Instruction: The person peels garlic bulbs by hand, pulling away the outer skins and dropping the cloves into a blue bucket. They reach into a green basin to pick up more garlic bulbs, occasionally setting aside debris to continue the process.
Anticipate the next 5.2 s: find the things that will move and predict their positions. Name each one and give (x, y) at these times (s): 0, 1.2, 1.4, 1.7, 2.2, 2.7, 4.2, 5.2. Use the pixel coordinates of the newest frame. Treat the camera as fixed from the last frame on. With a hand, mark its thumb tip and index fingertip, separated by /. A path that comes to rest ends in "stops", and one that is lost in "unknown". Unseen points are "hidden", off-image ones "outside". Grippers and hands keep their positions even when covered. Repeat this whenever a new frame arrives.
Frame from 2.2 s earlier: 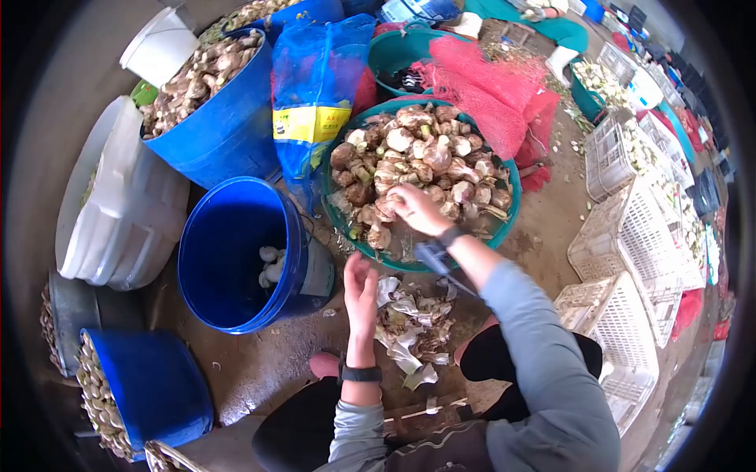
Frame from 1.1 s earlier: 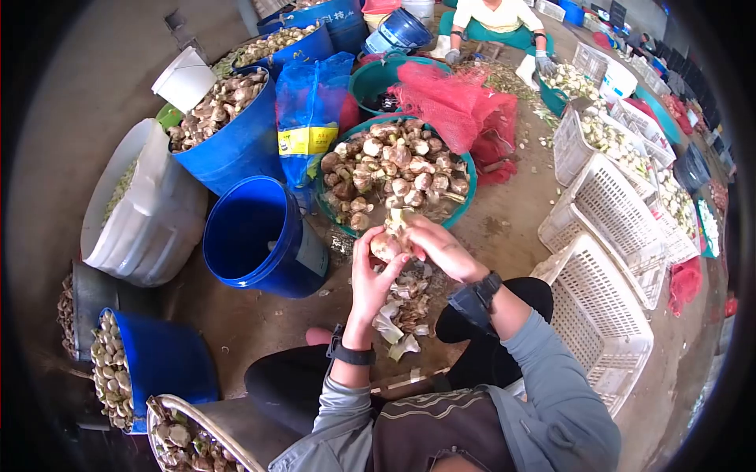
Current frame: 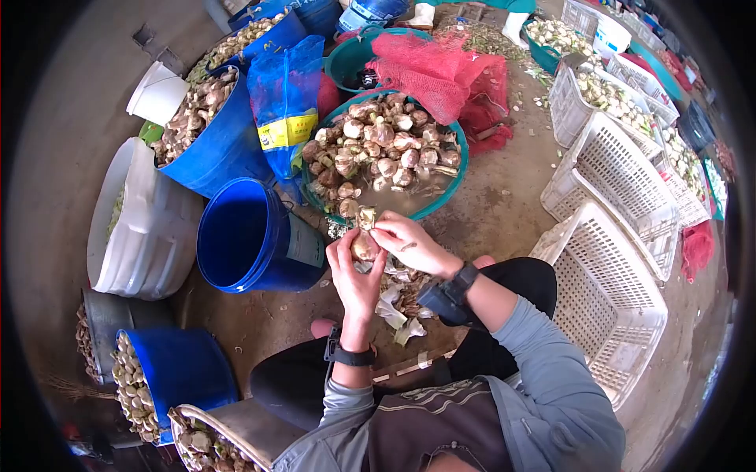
garlic bulb: (365, 245) (356, 244) (360, 249) (369, 249) (328, 254) (345, 229) hidden (593, 343)
garlic bulb: hidden hidden hidden hidden hidden hidden (350, 228) (363, 238)
left hand: (383, 253)/(355, 230) (323, 227)/(361, 225) (361, 242)/(350, 232) (371, 245)/(360, 227) (316, 246)/(326, 232) (322, 217)/(333, 203) (361, 241)/(333, 210) (351, 230)/(345, 221)
right hand: (374, 235)/(377, 237) (378, 232)/(363, 238) (383, 231)/(366, 231) (408, 204)/(402, 214) (407, 244)/(417, 243) (422, 278)/(418, 278) (348, 214)/(359, 216) (375, 230)/(369, 240)

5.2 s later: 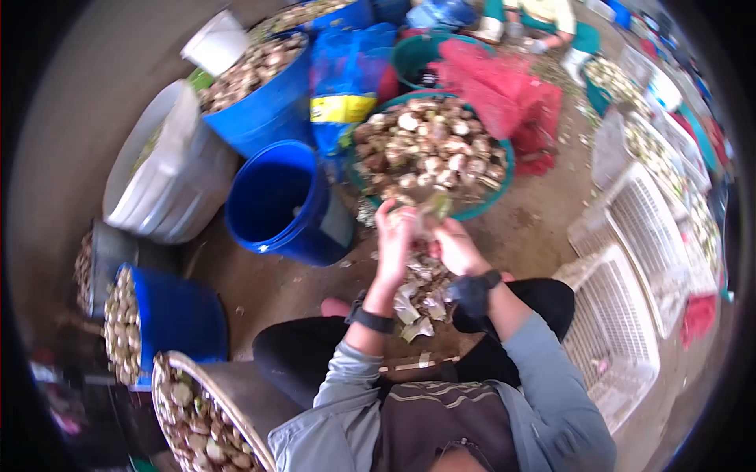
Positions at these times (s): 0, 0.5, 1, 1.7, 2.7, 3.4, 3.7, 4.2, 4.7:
garlic bulb: (413, 224) (409, 227) (401, 230) (377, 233) hidden hidden hidden hidden hidden
garlic bulb: hidden hidden hidden (380, 194) (382, 192) (406, 233) (406, 231) (398, 223) (400, 228)
left hand: (405, 213)/(399, 203) (418, 233)/(384, 207) (406, 224)/(399, 218) (357, 220)/(373, 213) (399, 202)/(373, 172) (416, 256)/(388, 213) (405, 227)/(388, 207) (410, 227)/(376, 200) (414, 231)/(387, 203)
right hand: (427, 219)/(418, 227) (426, 219)/(421, 226) (435, 216)/(422, 209) (411, 238)/(414, 233) (386, 181)/(390, 174) (437, 216)/(427, 219) (426, 225)/(422, 229) stops

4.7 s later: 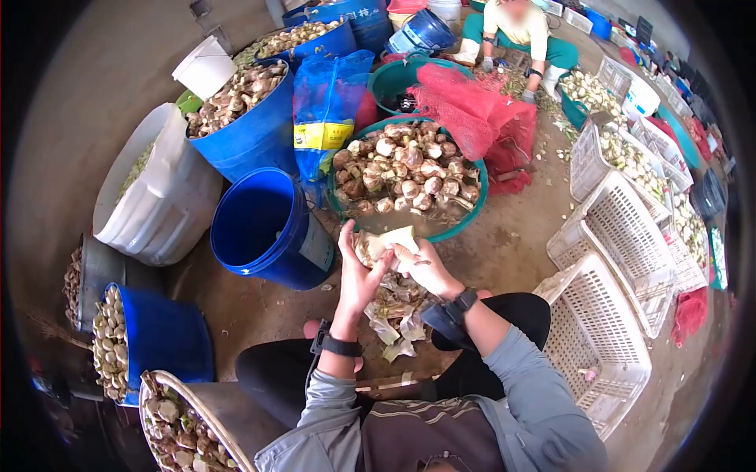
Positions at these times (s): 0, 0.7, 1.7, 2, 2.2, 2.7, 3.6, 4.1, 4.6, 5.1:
garlic bulb: (370, 249) (376, 249) (378, 266) (352, 259) (302, 227) hidden hidden hidden hidden hidden
garlic bulb: hidden hidden hidden hidden hidden hidden (376, 269) (361, 274) (381, 271) (386, 258)
left hand: (382, 251)/(358, 226) (363, 236)/(374, 232) (361, 262)/(368, 253) (330, 252)/(338, 245) (283, 219)/(282, 211) (358, 232)/(356, 224) (390, 283)/(366, 245) (374, 263)/(366, 251) (366, 252)/(378, 239) (389, 254)/(382, 243)
right hand: (393, 246)/(387, 245) (393, 251)/(385, 244) (424, 215)/(418, 229) (377, 267)/(378, 254) (365, 256)/(363, 254) (393, 228)/(390, 225) (399, 249)/(391, 249) (394, 259)/(387, 260) (399, 253)/(387, 252) (415, 238)/(402, 236)

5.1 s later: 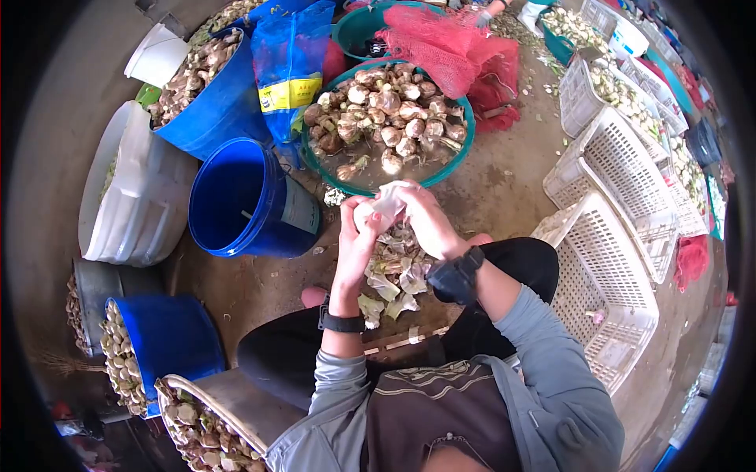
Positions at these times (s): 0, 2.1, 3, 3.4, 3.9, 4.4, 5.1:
garlic bulb: (371, 216) (529, 188) hidden hidden (577, 311) stops
garlic bulb: (347, 171) (347, 171) (326, 166) (372, 208) (360, 224) (359, 218) (379, 215)
left hand: (373, 212)/(364, 200) (498, 178)/(500, 148) (347, 177)/(311, 151) (387, 221)/(351, 187) (338, 207)/(371, 200) (356, 204)/(352, 204) (358, 203)/(363, 193)
right hand: (400, 189)/(385, 189) (369, 244)/(372, 242) (328, 149)/(330, 152) (376, 198)/(388, 201) (376, 209)/(365, 206) (377, 207)/(368, 194) (394, 182)/(392, 198)

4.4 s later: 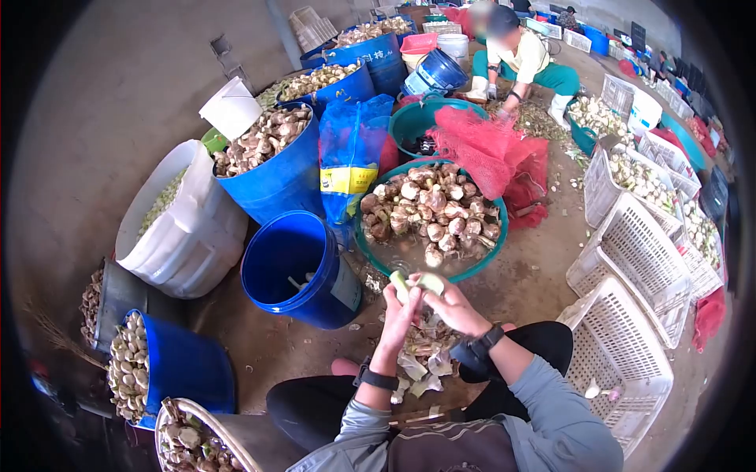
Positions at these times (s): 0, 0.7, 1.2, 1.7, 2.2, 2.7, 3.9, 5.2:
garlic bulb: (410, 297) (426, 296) (385, 297) (376, 287) (326, 251) hidden hidden hidden
garlic bulb: (433, 256) (433, 256) (433, 256) (433, 256) (422, 256) (407, 256) (426, 286) (420, 287)
left hand: (410, 285)/(404, 285) (408, 286)/(413, 278) (369, 284)/(372, 273) (369, 275)/(369, 262) (356, 249)/(352, 235) (424, 263)/(402, 237) (417, 289)/(414, 272) (437, 290)/(409, 262)
right hand: (427, 289)/(420, 278) (443, 271)/(439, 283) (402, 301)/(395, 284) (390, 293)/(390, 290) (419, 270)/(421, 255) (411, 248)/(408, 239) (438, 281)/(431, 285) (439, 273)/(429, 275)

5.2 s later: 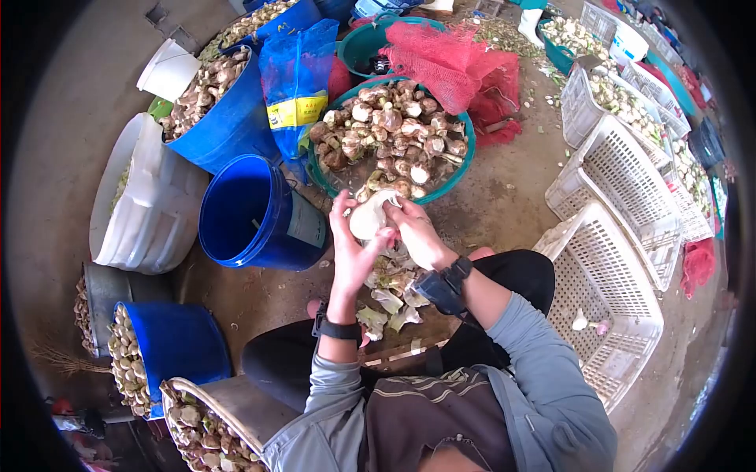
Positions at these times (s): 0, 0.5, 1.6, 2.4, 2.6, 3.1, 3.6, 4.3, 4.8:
garlic bulb: (367, 219) (362, 220) (327, 228) (577, 331) stops
garlic bulb: hidden hidden hidden (389, 185) (378, 183) (357, 204) (372, 225) (361, 192) (356, 218)
left hand: (382, 223)/(347, 193) (363, 231)/(348, 210) (301, 216)/(312, 209) (377, 198)/(378, 188) (361, 208)/(349, 198) (369, 215)/(336, 182) (383, 239)/(354, 201) (344, 216)/(356, 195) (327, 215)/(347, 202)
right hand: (387, 202)/(375, 204) (376, 222)/(366, 210) (376, 246)/(378, 237) (390, 193)/(385, 183) (372, 186)/(370, 179) (360, 181)/(353, 181) (382, 204)/(386, 208) (382, 198)/(376, 193) (378, 216)/(377, 212)

